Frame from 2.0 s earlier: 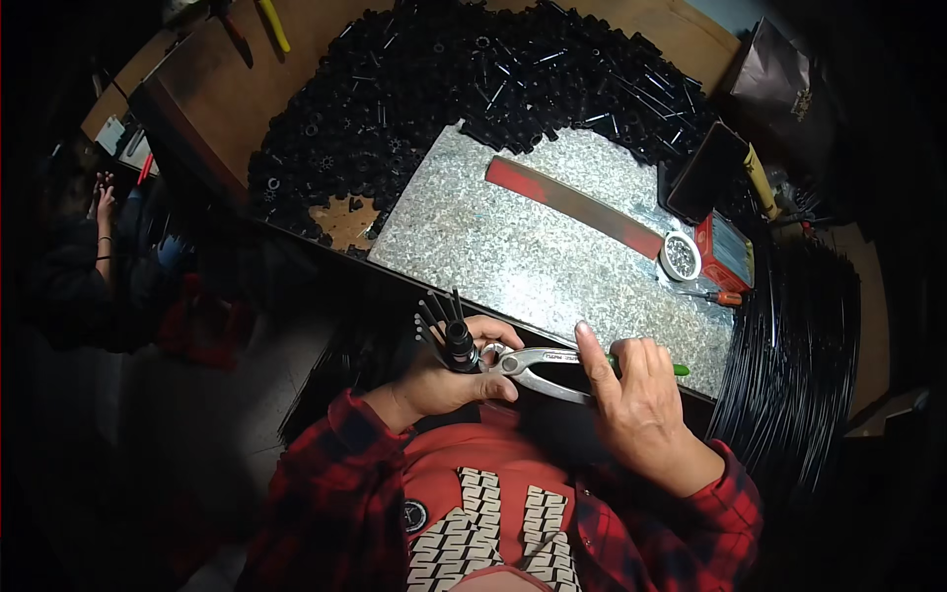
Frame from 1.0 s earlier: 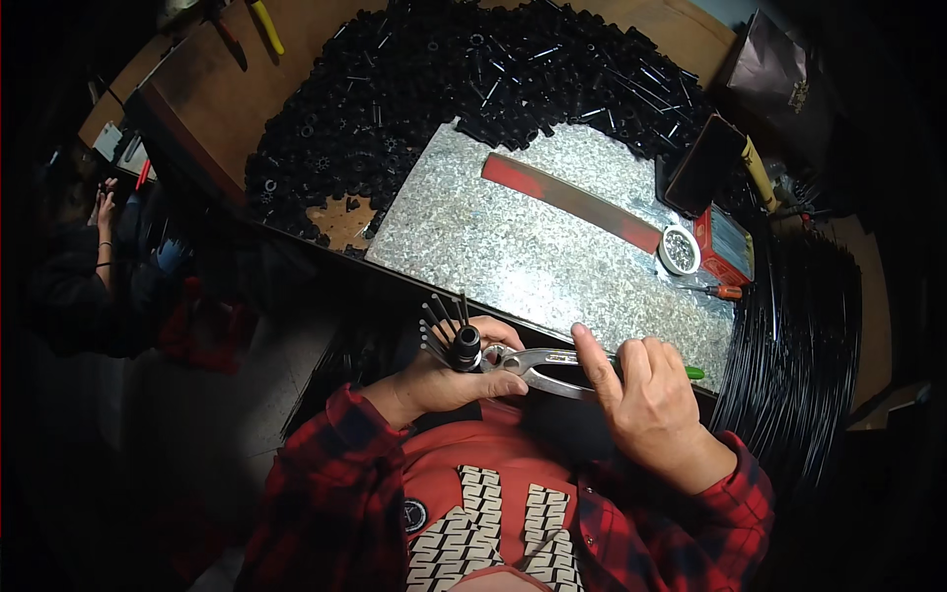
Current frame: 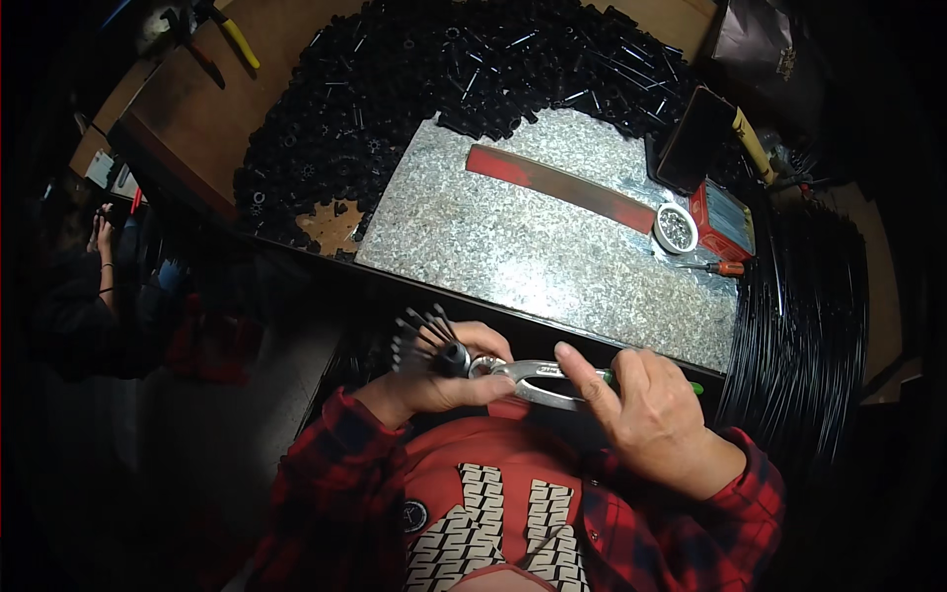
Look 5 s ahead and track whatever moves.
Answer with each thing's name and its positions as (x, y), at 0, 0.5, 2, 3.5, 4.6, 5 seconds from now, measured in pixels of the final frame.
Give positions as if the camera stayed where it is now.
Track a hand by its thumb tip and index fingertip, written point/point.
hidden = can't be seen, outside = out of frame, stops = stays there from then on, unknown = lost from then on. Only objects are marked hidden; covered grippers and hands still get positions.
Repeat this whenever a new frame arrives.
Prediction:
green-handled pincers: (565, 383) (512, 370) (760, 349) stops
black umbrella rib assembly with runner: (441, 352) (390, 335) (508, 330) (592, 276) (554, 289) (558, 284)
left hand: (510, 392)/(506, 361) (440, 393)/(473, 307) (512, 276)/(486, 167) (365, 206)/(359, 192) (504, 185)/(525, 143) (516, 185)/(532, 145)
right hand: (607, 393)/(568, 345) (554, 400)/(525, 334) (494, 389)/(516, 380) (596, 249)/(619, 250) (545, 265)/(565, 253) (550, 257)/(574, 252)

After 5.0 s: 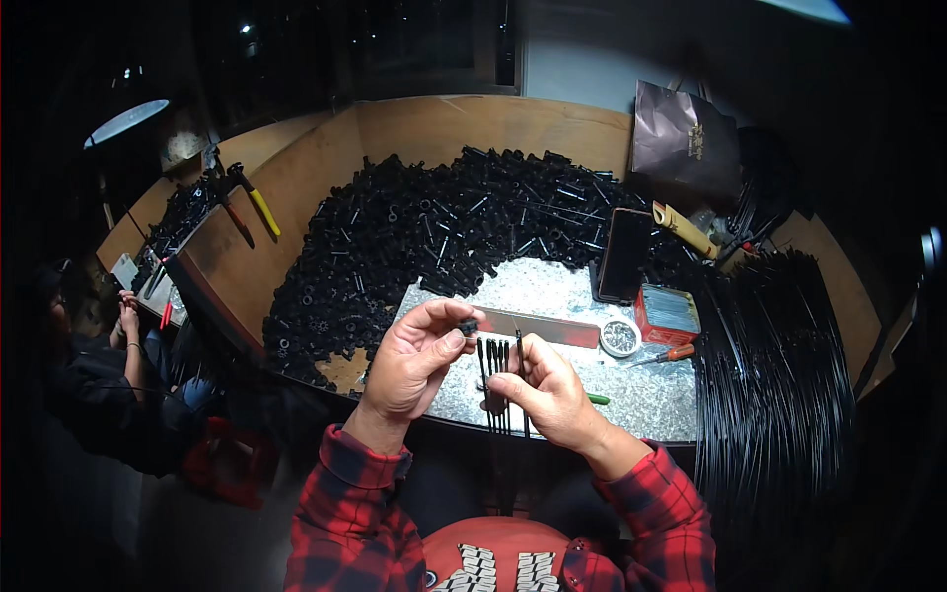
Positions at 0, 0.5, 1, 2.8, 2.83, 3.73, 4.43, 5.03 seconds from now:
green-handled pincers: (590, 398) (590, 398) (590, 398) (590, 398) (590, 398) (590, 398) (590, 398) (529, 391)
black umbrella rib assembly with runner: (502, 397) (503, 398) (497, 395) (483, 424) (483, 423) (471, 401) (427, 392) (428, 420)
black plastic notched cap: (468, 327) (475, 333) (472, 339) (473, 381) (475, 378) (457, 366) (423, 375) (422, 409)
left hand: (459, 337)/(466, 310) (460, 340)/(473, 316) (469, 355)/(475, 324) (466, 385)/(483, 358) (468, 377)/(484, 338) (468, 385)/(472, 355) (448, 368)/(431, 359) (448, 406)/(438, 399)
right hand: (493, 380)/(510, 373) (496, 378)/(509, 372) (486, 386)/(502, 376) (483, 418)/(476, 418) (482, 418)/(476, 416) (462, 400)/(480, 401) (453, 418)/(465, 403) (539, 415)/(554, 403)

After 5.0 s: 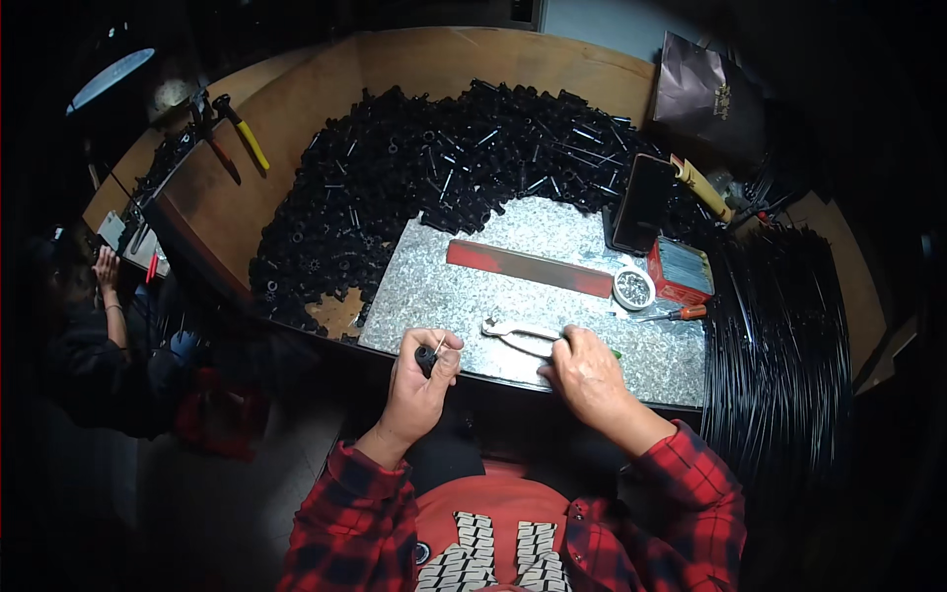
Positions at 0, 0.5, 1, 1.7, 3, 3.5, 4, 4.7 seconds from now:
green-handled pincers: (545, 342) (549, 353) (550, 363) (540, 456) (532, 432) (579, 356) (615, 276) (665, 263)
black umbrella rib assembly with runner: (431, 370) (445, 392) (455, 391) (461, 414) (459, 410) (458, 408) (447, 419) (468, 421)
black plastic notched cap: (425, 357) (438, 379) (449, 382) (458, 407) (456, 404) (456, 402) (446, 414) (467, 416)
left hand: (454, 354)/(442, 346) (468, 376)/(449, 372) (502, 405)/(466, 350) (492, 458)/(491, 405) (492, 454)/(492, 395) (488, 455)/(483, 372) (488, 466)/(467, 374) (511, 465)/(496, 374)
right hand: (547, 367)/(564, 355) (572, 375)/(592, 364) (574, 358)/(582, 336) (559, 489)/(565, 471) (548, 454)/(550, 431) (600, 368)/(603, 357) (642, 292)/(644, 289) (624, 292)/(621, 302)

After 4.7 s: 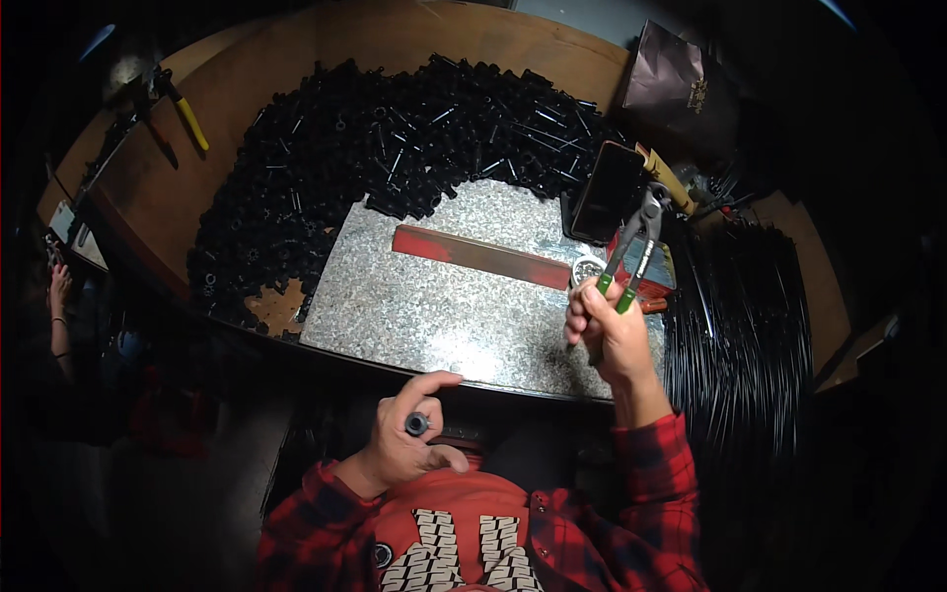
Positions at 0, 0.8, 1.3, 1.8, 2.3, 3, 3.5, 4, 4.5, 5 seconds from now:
green-handled pincers: (632, 259) (540, 395) (520, 419) (501, 459) (508, 429) (515, 445) (474, 349) (478, 422) (490, 423) (486, 427)
black umbrella rib assembly with runner: (419, 429) (449, 433) (444, 434) (434, 432) (429, 432) (434, 431) (407, 423) (389, 405) (402, 413) (399, 414)
black plastic notched cap: (417, 423) (447, 428) (441, 429) (430, 427) (427, 426) (432, 427) (403, 418) (384, 399) (399, 408) (395, 409)
left hand: (468, 476)/(447, 375) (501, 476)/(461, 358) (498, 481)/(461, 361) (490, 466)/(448, 357) (489, 468)/(443, 357) (489, 460)/(443, 357) (459, 468)/(422, 353) (445, 447)/(413, 350) (460, 453)/(429, 360) (448, 459)/(423, 358)
right hand: (587, 288)/(582, 299) (474, 428)/(471, 419) (465, 439)/(460, 417) (452, 443)/(454, 423) (447, 439)/(454, 421) (450, 440)/(452, 420) (442, 434)/(451, 401) (529, 446)/(492, 395) (540, 431)/(505, 392) (533, 445)/(500, 397)

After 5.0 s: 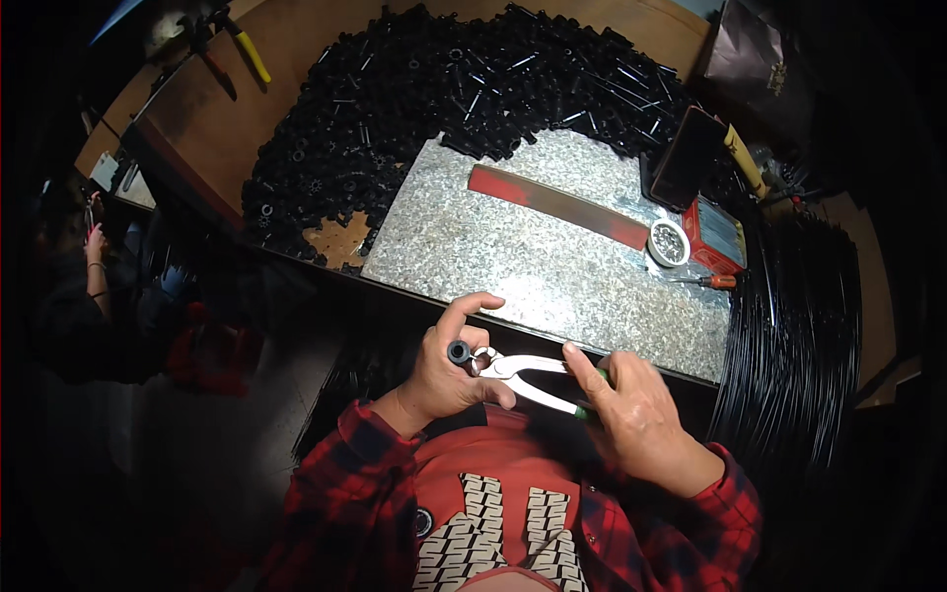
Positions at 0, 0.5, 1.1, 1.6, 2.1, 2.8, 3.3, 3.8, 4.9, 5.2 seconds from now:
green-handled pincers: (547, 382) (551, 397) (624, 320) (666, 317) stops
black umbrella rib assembly with runner: (463, 358) (465, 369) (188, 302) (292, 328) (325, 335) (339, 330) hidden hidden hidden hidden
black plastic notched cap: (459, 352) (461, 362) (177, 294) hidden hidden hidden hidden hidden hidden hidden
bunch of loose black umbrella ribs: hidden hidden hidden hidden hidden (844, 364) (875, 317) (869, 334) (727, 136) (644, 151)
left hand: (511, 411)/(493, 302) (517, 399)/(507, 323) (159, 315)/(199, 251) (222, 302)/(243, 284) (337, 328)/(325, 318) (350, 325)/(342, 317) (354, 328)/(347, 317) (354, 332)/(347, 319) (499, 281)/(507, 227) (563, 300)/(516, 156)
right hand: (595, 407)/(572, 350) (599, 418)/(566, 372) (608, 360)/(622, 304) (764, 325)/(792, 315) (777, 352)/(787, 353) (829, 334)/(835, 346) (872, 315)/(876, 333) (860, 329)/(867, 337) (781, 232)/(773, 256) (707, 257)/(724, 245)

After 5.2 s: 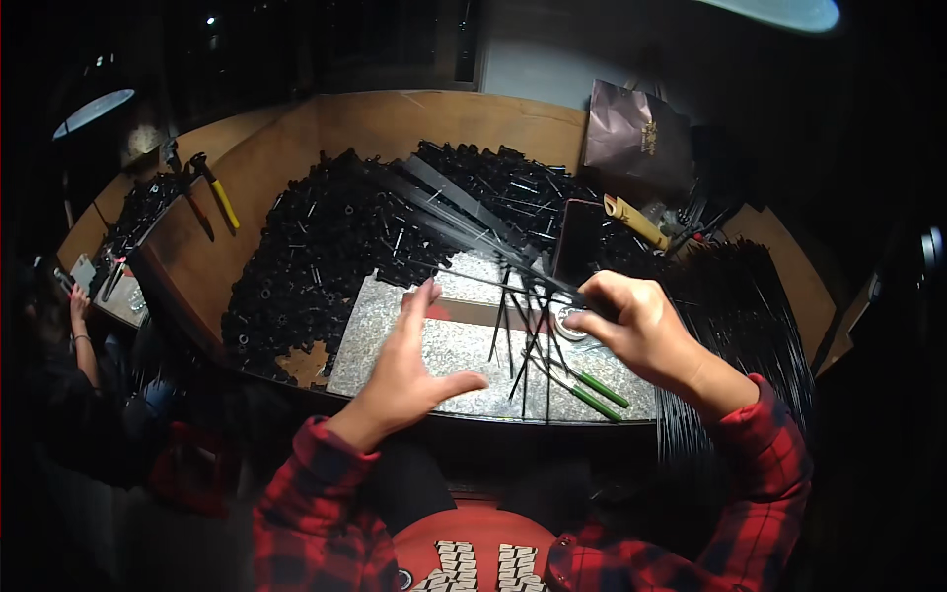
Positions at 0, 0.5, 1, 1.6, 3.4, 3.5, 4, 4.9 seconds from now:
bunch of loose black umbrella ribs: (511, 259) (422, 297) (436, 287) (410, 260) (434, 280) (421, 287) (453, 256) (482, 375)
left hand: (477, 378)/(428, 283) (425, 289)/(402, 252) (454, 301)/(442, 278) (441, 298)/(431, 280) (454, 281)/(462, 267) (439, 275)/(440, 270) (474, 241)/(483, 220) (482, 436)/(496, 387)
right hand: (574, 319)/(588, 306) (530, 408)/(524, 358) (523, 371)/(537, 358) (546, 326)/(552, 320) (506, 412)/(500, 353) (484, 430)/(477, 408) (500, 407)/(494, 404) (480, 464)/(483, 451)

